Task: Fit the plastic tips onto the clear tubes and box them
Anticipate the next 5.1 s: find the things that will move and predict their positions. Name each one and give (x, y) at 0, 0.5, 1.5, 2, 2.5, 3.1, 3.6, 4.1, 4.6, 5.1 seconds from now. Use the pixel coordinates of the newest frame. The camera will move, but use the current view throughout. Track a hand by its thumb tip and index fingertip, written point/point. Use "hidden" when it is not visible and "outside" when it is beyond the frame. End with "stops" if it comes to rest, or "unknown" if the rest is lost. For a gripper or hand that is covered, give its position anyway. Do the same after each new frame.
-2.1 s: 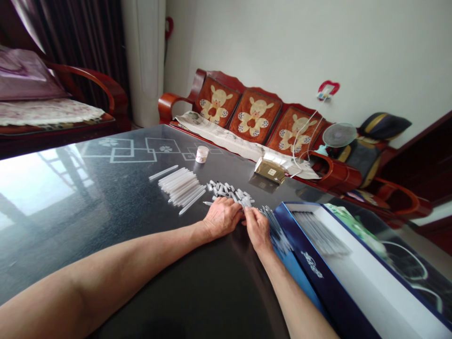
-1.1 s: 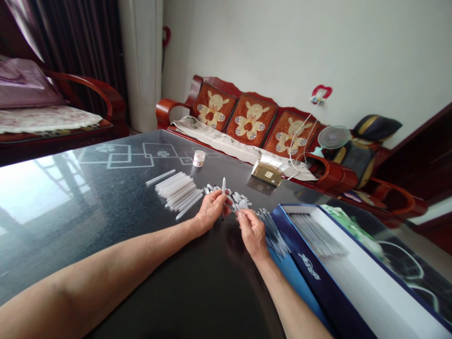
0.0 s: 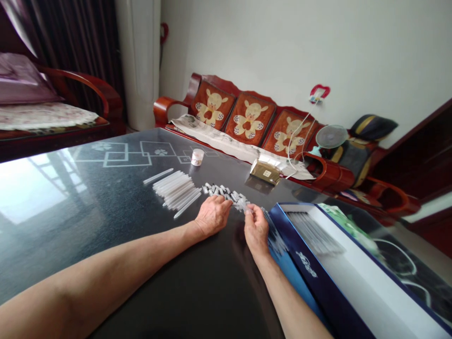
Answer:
clear plastic pen tube: (227, 204) (234, 208) (236, 211) (236, 212) (237, 212) (237, 213) stops
left hand: (230, 206)/(230, 206) (231, 209)/(231, 210) (230, 216)/(230, 217) (228, 220)/(231, 217) (229, 220)/(230, 219) (232, 216)/(231, 217) (234, 214)/(232, 215) (233, 215)/(229, 217) (230, 216)/(230, 217) (234, 215)/(230, 215)

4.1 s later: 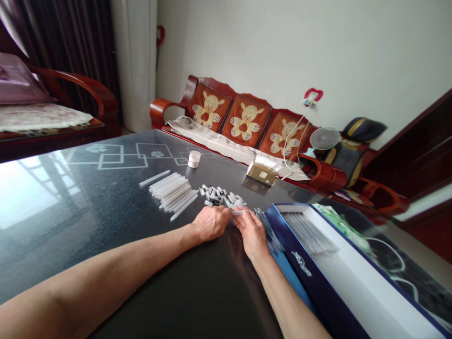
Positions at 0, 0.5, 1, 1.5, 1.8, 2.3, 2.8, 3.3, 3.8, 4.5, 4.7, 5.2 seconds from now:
clear plastic pen tube: (234, 213) (235, 212) (237, 213) (236, 215) (315, 219) (306, 235) hidden hidden hidden hidden hidden hidden
clear plastic pen tube: (184, 207) (184, 207) (184, 207) (184, 207) (184, 207) (184, 207) hidden hidden hidden (219, 217) (218, 216) (215, 214)
left hand: (229, 216)/(226, 219) (227, 217)/(227, 218) (231, 216)/(227, 216) (232, 219)/(236, 206) (229, 211)/(236, 195) (222, 206)/(227, 202) unknown
right hand: (243, 209)/(242, 208) (242, 209)/(241, 209) (249, 209)/(248, 204) (241, 220)/(237, 216) (319, 225)/(314, 223) (312, 232)/(310, 232) (243, 231)/(237, 225) (241, 231)/(234, 227) (241, 231)/(234, 227) (254, 219)/(251, 218) (249, 216)/(248, 219) (253, 211)/(250, 215)

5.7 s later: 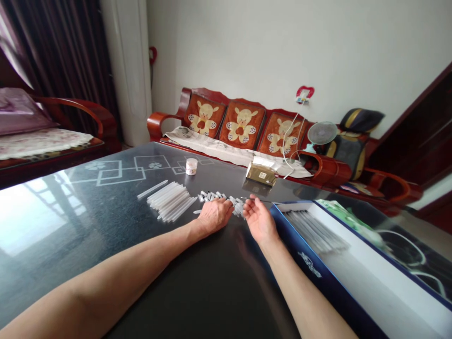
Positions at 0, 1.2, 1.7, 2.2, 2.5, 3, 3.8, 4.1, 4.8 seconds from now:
clear plastic pen tube: (212, 210) (212, 207) (215, 206) (202, 184) (184, 207) (184, 211) (197, 199) (196, 204) hidden
pile of grey plastic tips: (222, 201) (222, 201) (222, 201) (222, 201) (212, 199) (231, 204) (231, 214) (238, 222) (238, 222)
left hand: (233, 208)/(230, 210) (233, 208)/(230, 210) (232, 206)/(235, 202) (210, 173)/(212, 168) (196, 164)/(200, 159) (199, 167)/(204, 163) (218, 195)/(220, 195) (217, 202)/(219, 203) (221, 201)/(222, 203)
right hand: (254, 198)/(252, 197) (258, 200)/(256, 199) (255, 199)/(256, 201) (243, 209)/(238, 206) (212, 200)/(209, 193) (206, 199)/(204, 199) (239, 214)/(232, 210) (233, 222)/(230, 223) (240, 223)/(232, 222)

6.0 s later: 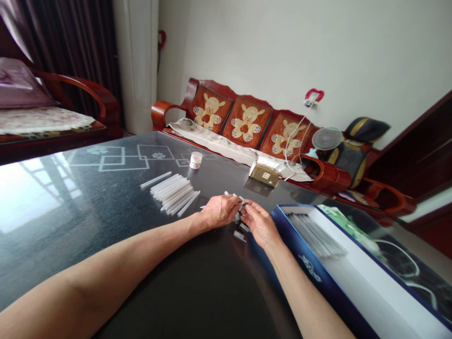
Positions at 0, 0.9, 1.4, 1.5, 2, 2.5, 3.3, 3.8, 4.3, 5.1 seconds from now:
clear plastic pen tube: (220, 205) (220, 204) (224, 202) (223, 202) (224, 203) (225, 204) (225, 204) (225, 204) (229, 189) (237, 201)
left hand: (239, 206)/(240, 205) (239, 207)/(236, 210) (242, 208)/(239, 210) (241, 208)/(238, 210) (241, 210)/(238, 212) (242, 211)/(239, 214) (241, 212)/(238, 213) (242, 212)/(239, 213) (233, 184)/(234, 190) (242, 203)/(246, 199)
right hand: (246, 205)/(246, 202) (242, 207)/(242, 204) (249, 204)/(244, 213) (249, 204)/(245, 210) (249, 205)/(244, 214) stops

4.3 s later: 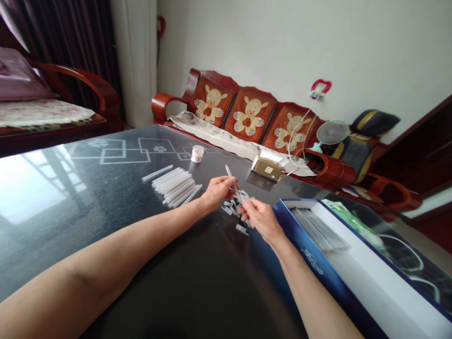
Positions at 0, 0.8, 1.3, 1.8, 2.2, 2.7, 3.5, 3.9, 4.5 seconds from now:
clear plastic pen tube: (232, 183) (240, 195) (243, 200) (243, 202) (244, 203) (245, 203) (247, 201) (247, 198) (248, 205)
left hand: (236, 177)/(237, 184) (245, 197)/(249, 193) (246, 202)/(250, 199) (242, 203)/(239, 208) (240, 202)/(235, 207) (243, 203)/(236, 207) (240, 204)/(239, 205) (239, 202)/(241, 201) (241, 206)/(249, 200)

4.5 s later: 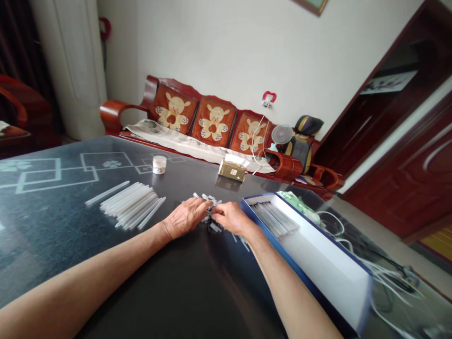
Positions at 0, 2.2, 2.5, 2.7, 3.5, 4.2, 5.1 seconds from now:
clear plastic pen tube: (152, 213) (152, 213) (152, 213) (149, 215) (181, 210) (188, 204) (196, 203)
thin pen refill: hidden hidden hidden hidden hidden (231, 226) (230, 197)
right hand: (215, 214)/(211, 218) (195, 234)/(187, 233) (195, 232)/(187, 233) (196, 232)/(187, 234) (239, 210)/(235, 207) (236, 227)/(237, 233) (249, 196)/(243, 196)

